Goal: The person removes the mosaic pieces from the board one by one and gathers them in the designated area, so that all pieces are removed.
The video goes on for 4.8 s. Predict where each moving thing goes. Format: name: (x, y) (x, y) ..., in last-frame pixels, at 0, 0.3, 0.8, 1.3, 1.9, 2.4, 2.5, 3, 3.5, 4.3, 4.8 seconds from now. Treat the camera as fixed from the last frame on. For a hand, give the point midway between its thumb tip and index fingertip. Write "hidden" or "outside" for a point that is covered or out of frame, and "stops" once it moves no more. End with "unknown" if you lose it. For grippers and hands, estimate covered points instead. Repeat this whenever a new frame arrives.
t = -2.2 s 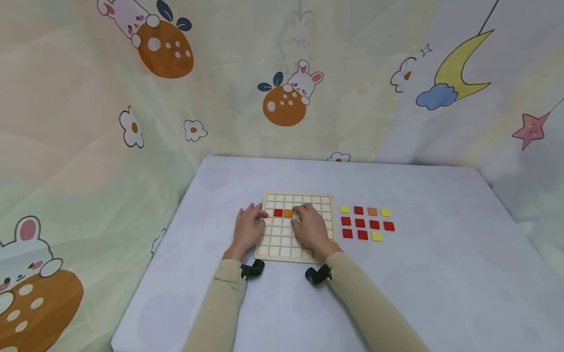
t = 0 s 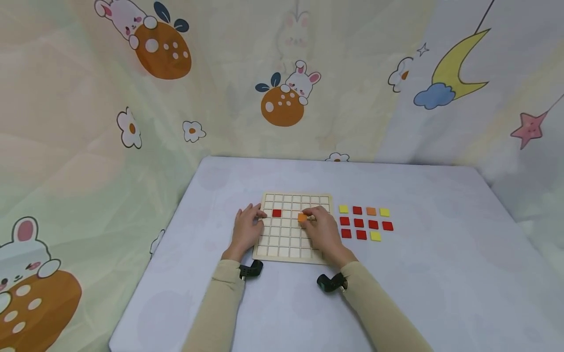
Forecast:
orange square mosaic tile: (302, 217) (312, 222) (332, 227) (351, 230) (362, 232) (377, 231) (379, 232) (390, 234) stops
right hand: (303, 217) (313, 222) (334, 228) (353, 230) (367, 232) (383, 232) (386, 232) (395, 235) stops

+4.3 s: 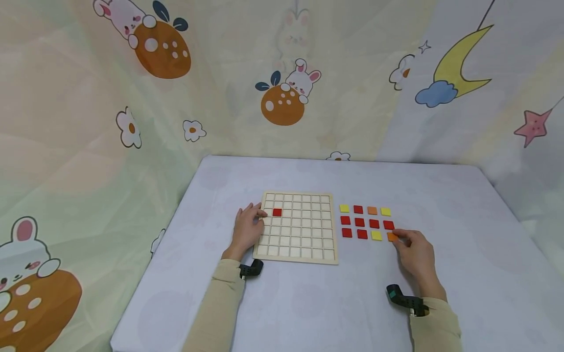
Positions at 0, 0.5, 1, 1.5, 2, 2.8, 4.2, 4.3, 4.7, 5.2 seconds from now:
right hand: (398, 238) (398, 237) (399, 232) (367, 226) (328, 226) (291, 217) (278, 214) (278, 213) (278, 213) (285, 211)

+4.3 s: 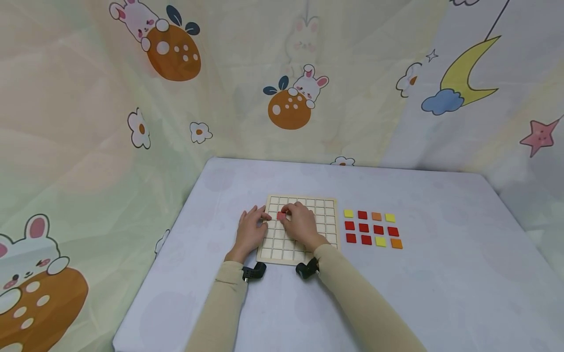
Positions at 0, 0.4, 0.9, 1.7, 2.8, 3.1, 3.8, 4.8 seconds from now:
red square mosaic tile: (281, 215) (281, 214) (288, 215) (307, 231) (346, 245) (349, 248) stops
right hand: (283, 216) (282, 216) (290, 215) (309, 232) (348, 247) (352, 250) (355, 252) unknown

